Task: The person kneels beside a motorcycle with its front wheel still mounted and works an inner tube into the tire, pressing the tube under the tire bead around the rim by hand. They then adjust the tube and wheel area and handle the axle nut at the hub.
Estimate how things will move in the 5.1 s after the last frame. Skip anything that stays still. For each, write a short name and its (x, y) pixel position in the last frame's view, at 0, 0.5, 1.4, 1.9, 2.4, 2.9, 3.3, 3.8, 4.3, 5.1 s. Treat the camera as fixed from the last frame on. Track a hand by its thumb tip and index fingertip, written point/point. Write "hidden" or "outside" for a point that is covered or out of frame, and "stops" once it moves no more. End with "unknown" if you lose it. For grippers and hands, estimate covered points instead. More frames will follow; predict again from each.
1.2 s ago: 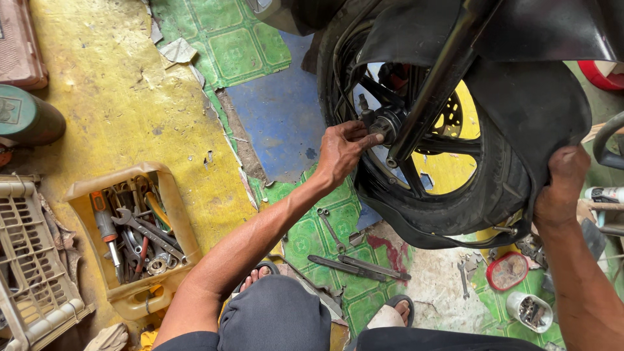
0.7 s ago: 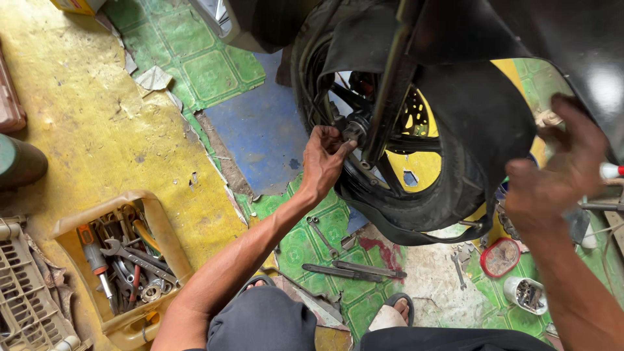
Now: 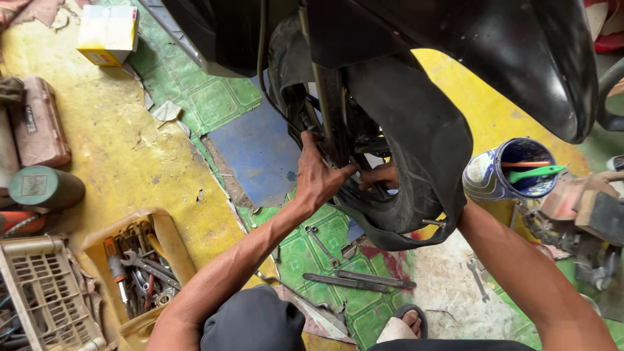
black rubber inner tube: (429, 137) (412, 162) (336, 174) (331, 177) (355, 187) (337, 174) (339, 174) (340, 176) (345, 174) (342, 167)
motorcycle front wheel with tire: (366, 137) (367, 145) (382, 154) (365, 155) (370, 154) (369, 150) (371, 148) (375, 149) (375, 135) (377, 157)
left hand: (355, 164)/(319, 137) (341, 164)/(319, 136) (326, 165)/(316, 133) (326, 155)/(299, 141) (341, 151)/(299, 135) (282, 144)/(306, 144) (294, 127)/(311, 142) (291, 122)/(314, 135) (286, 130)/(317, 140) (289, 135)/(313, 141)
right hand: (360, 175)/(357, 176) (359, 181)/(361, 183) (378, 171)/(372, 173) (385, 150)/(370, 151) (384, 153)/(364, 157) (377, 161)/(358, 168) (372, 171)/(363, 169) (376, 158)/(373, 152) (391, 130)/(391, 120) (414, 134)/(415, 119)

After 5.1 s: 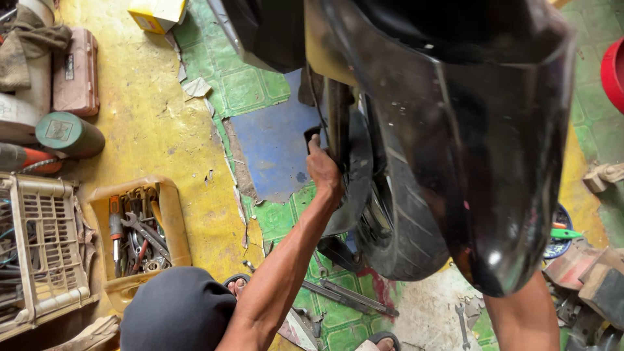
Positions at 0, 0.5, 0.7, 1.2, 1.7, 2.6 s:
black rubber inner tube: (357, 180) (365, 182) (363, 185) stops
motorcycle front wheel with tire: (395, 180) (400, 179) (401, 185) (397, 177) (408, 169) (406, 163)
right hand: (438, 167)/(443, 153) (467, 187)/(476, 170) (467, 205)/(475, 187) (434, 188)/(439, 171) (434, 125)/(436, 115) (351, 250)/(381, 211)

